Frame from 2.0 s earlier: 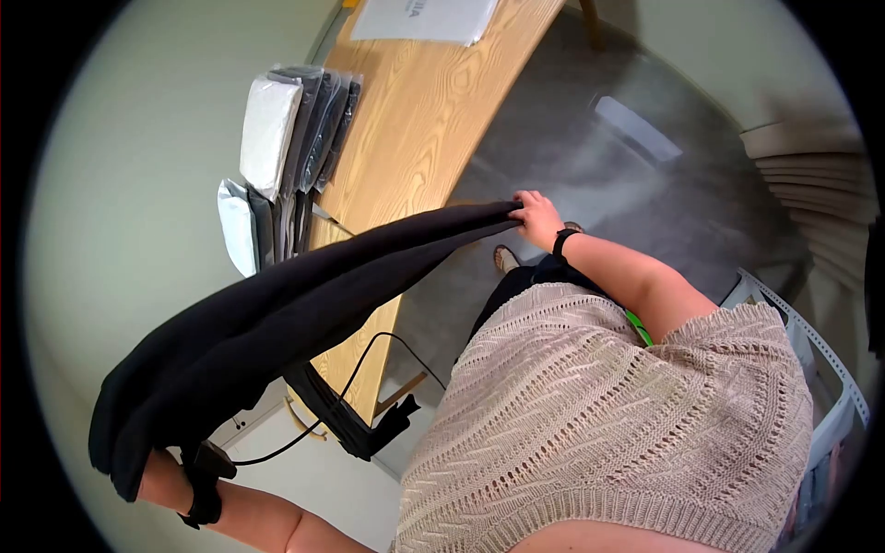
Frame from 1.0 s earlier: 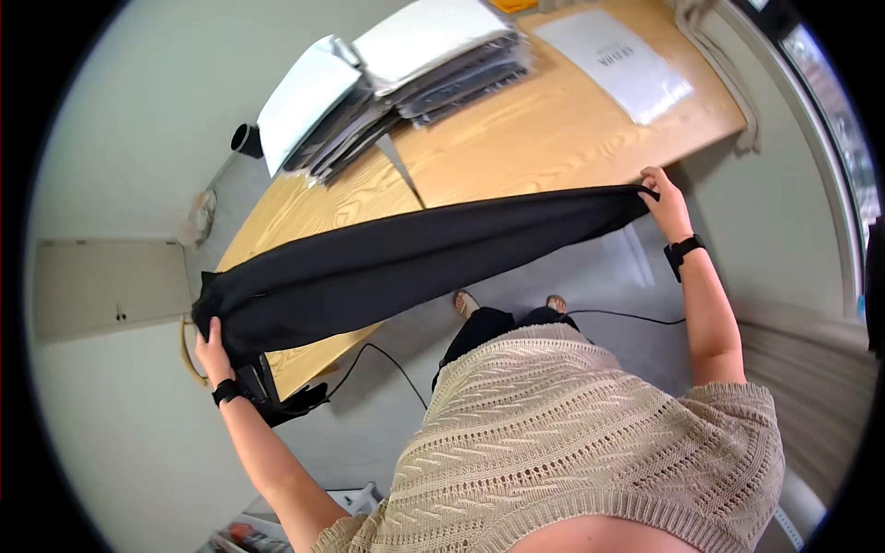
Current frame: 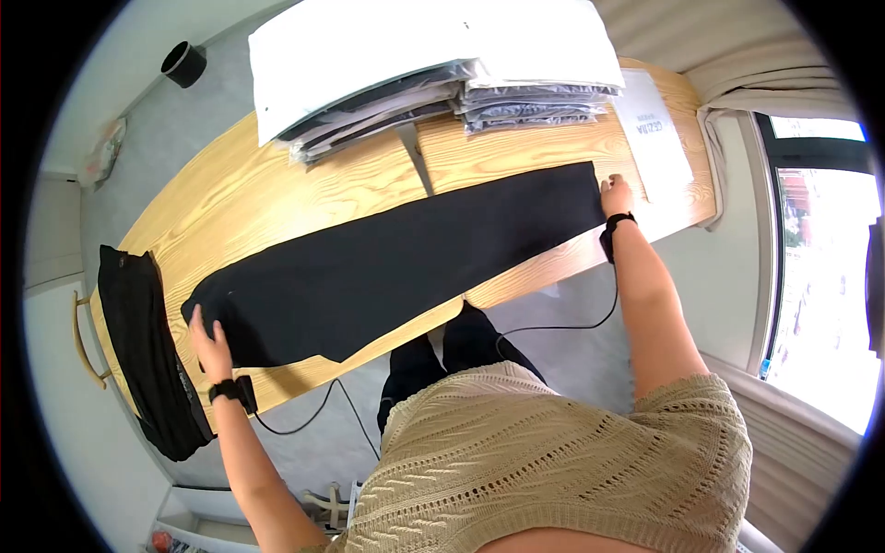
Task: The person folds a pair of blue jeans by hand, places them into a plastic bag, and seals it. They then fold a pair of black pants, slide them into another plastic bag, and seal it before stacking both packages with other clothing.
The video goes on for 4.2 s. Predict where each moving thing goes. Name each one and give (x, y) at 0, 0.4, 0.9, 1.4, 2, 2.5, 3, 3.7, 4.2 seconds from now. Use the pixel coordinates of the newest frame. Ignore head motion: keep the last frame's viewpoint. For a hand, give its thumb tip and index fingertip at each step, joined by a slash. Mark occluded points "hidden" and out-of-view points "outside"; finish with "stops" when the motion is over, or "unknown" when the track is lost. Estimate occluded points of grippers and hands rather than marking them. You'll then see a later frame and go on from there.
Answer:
black pants: (401, 260) (419, 258) (455, 252) (445, 254) (425, 265) (426, 257) stops
left hand: (213, 319)/(198, 302) (362, 351)/(351, 322) (427, 333)/(423, 307) (424, 335)/(416, 317) (404, 344)/(406, 323) (428, 336)/(438, 317) (421, 349)/(426, 341) (343, 336)/(340, 314) (323, 334)/(319, 327)
right hand: (601, 177)/(610, 174) (582, 194)/(597, 194) (648, 166)/(655, 166) (477, 312)/(461, 300) (447, 309)/(436, 296) (434, 283)/(429, 277) (435, 305)/(429, 292) (448, 312)/(433, 298) (488, 270)/(482, 260)

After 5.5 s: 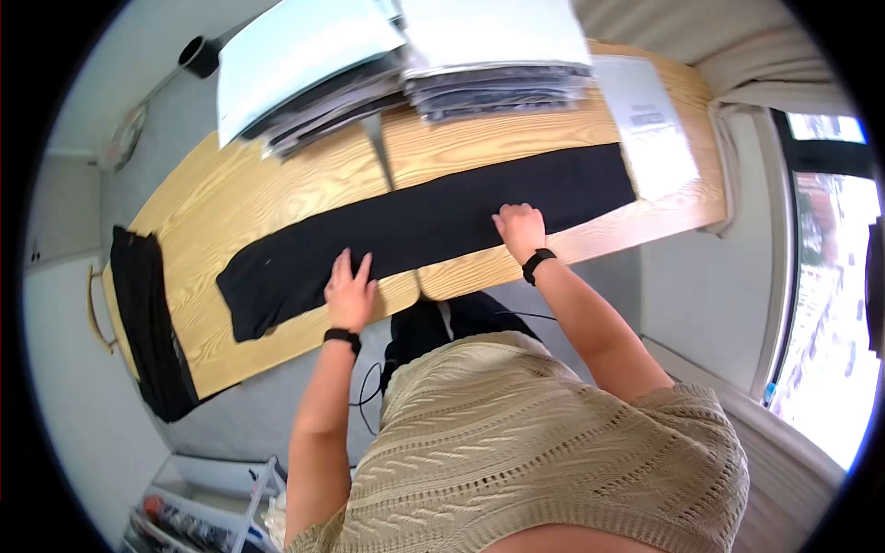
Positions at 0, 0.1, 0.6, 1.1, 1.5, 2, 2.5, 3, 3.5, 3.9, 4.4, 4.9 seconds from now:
black pants: (429, 221) (438, 218) (445, 215) (424, 227) (334, 250) (341, 246) (316, 268) (312, 267) (317, 264) (314, 269) (323, 262) (323, 263)
left hand: (371, 280)/(367, 251) (373, 281)/(370, 252) (376, 280)/(370, 251) (373, 273)/(363, 251) (322, 248)/(351, 259) (335, 253)/(348, 247) (241, 307)/(250, 307) (224, 298)/(227, 295) (230, 297)/(230, 299) (224, 294)/(205, 287) (255, 257)/(250, 254) (274, 253)/(269, 244)
right hand: (497, 213)/(507, 216) (551, 193)/(557, 194) (609, 182)/(628, 182) (615, 148)/(613, 139) (335, 279)/(337, 266) (351, 295)/(353, 277) (363, 287)/(368, 271) (362, 287)/(371, 267) (362, 287)/(371, 268) (364, 290)/(372, 274) stops

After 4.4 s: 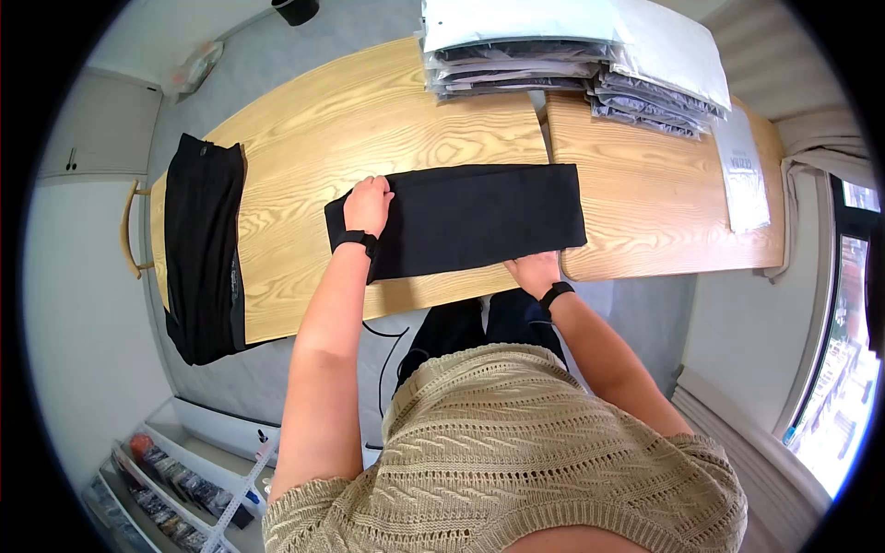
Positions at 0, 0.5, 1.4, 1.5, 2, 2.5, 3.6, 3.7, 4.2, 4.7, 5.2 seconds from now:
black pants: (463, 217) (465, 218) (464, 211) (463, 210) (457, 210) (451, 217) (449, 230) (444, 229) (465, 228) (485, 205) (490, 211)
left hand: (389, 191)/(384, 186) (415, 191)/(412, 181) (493, 262)/(506, 225) (494, 270)/(506, 228) (494, 269)/(511, 237) (350, 249)/(317, 234) (347, 265)/(348, 262) (344, 264)/(346, 260) (419, 243)/(409, 212) (532, 217)/(521, 191) (502, 252)/(503, 202)
right hand: (504, 258)/(510, 240) (503, 254)/(512, 246) (504, 250)/(511, 238) (514, 259)/(525, 263) (540, 233)/(543, 204) (540, 234)/(541, 204) (475, 250)/(469, 220) (454, 254)/(449, 224) (525, 210)/(521, 202) (540, 196)/(551, 195) (528, 213)/(523, 185)

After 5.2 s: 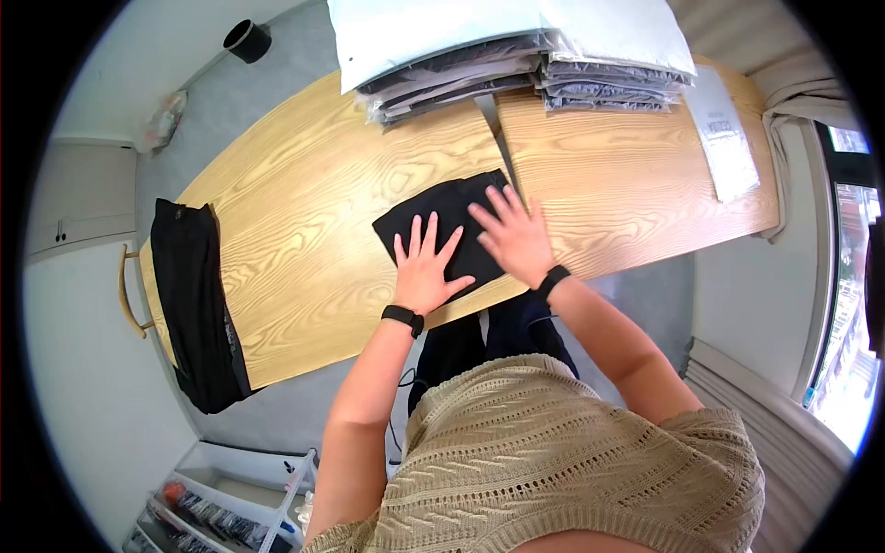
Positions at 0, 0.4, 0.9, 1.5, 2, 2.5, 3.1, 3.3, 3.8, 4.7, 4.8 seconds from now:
black pants: (445, 228) (445, 228) (445, 228) (445, 228) (445, 228) (445, 228) (462, 234) (458, 235) (457, 241) (532, 226) (535, 225)
clear plastic bag: hidden hidden (731, 142) (732, 142) (727, 195) (652, 217) (386, 266) (353, 267) (330, 260) (344, 267) (344, 267)
left hand: (468, 275)/(459, 225) (470, 275)/(460, 225) (461, 271)/(451, 227) (473, 271)/(462, 233) (682, 211)/(679, 192) (615, 214)/(632, 191) (318, 314)/(299, 289) (306, 320)/(287, 303) (302, 326)/(288, 313) (513, 248)/(488, 231) (533, 246)/(502, 225)
right hand: (486, 232)/(476, 204) (528, 224)/(520, 196) (724, 199)/(722, 195) (722, 184)/(723, 187) (690, 239)/(691, 235) (678, 239)/(670, 238) (502, 222)/(518, 204) (494, 225)/(521, 203) (490, 232)/(491, 210) (581, 226)/(585, 166) (572, 227)/(564, 180)

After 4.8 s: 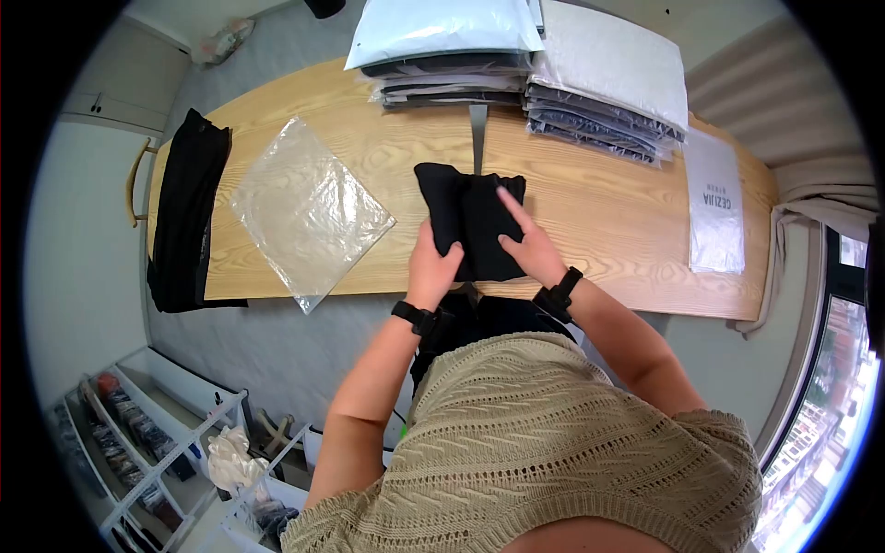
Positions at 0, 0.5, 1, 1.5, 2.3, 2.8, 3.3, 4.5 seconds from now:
black pants: (474, 225) (471, 220) (463, 230) (426, 240) (355, 265) (374, 263) (337, 225) (354, 227)
clear plastic bag: (310, 213) (310, 213) (300, 216) (300, 215) (294, 206) (291, 211) (296, 200) (335, 207)
left hand: (458, 239)/(438, 213) (489, 282)/(477, 240) (324, 288)/(322, 284) (314, 290)/(314, 281) (307, 272)/(303, 235) (313, 269)/(304, 229) (338, 276)/(348, 234) (378, 315)/(386, 290)
right hand: (502, 234)/(503, 188) (474, 237)/(498, 216) (472, 235)/(474, 220) (437, 249)/(439, 231) (368, 281)/(366, 252) (379, 265)/(371, 242) (349, 238)/(350, 226) (382, 260)/(355, 242)

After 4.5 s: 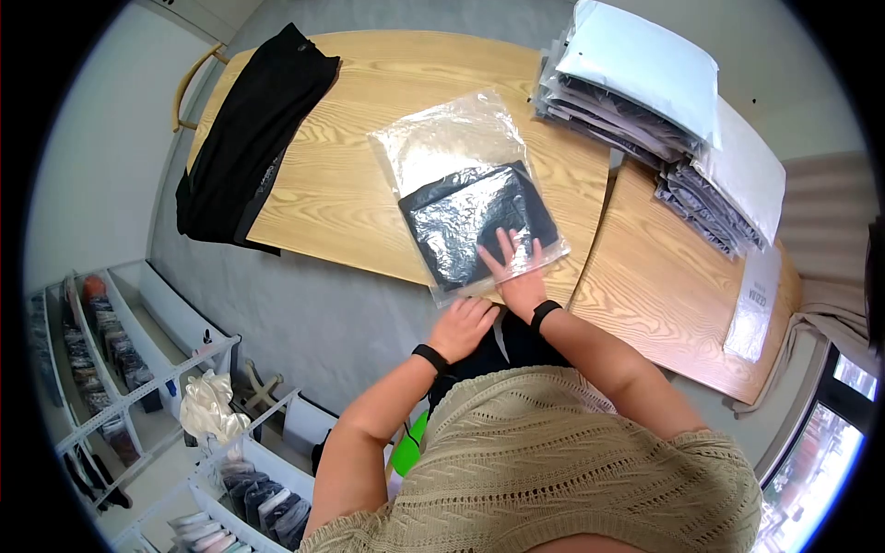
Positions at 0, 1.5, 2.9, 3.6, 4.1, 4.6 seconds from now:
black pants: (477, 224) (442, 144) (486, 168) (481, 206) (479, 206) (480, 225)
clear plastic bag: (467, 196) (457, 180) (510, 240) (497, 246) (496, 250) (485, 227)
left hand: (480, 324)/(498, 302) (429, 283)/(425, 284) (399, 276)/(404, 294) (432, 287)/(456, 268) (444, 285)/(453, 267) (413, 250)/(433, 270)
right hand: (500, 269)/(480, 241) (545, 261)/(539, 261) (609, 270)/(594, 281) (572, 257)/(543, 241) (556, 252)/(545, 240) (553, 224)/(550, 239)

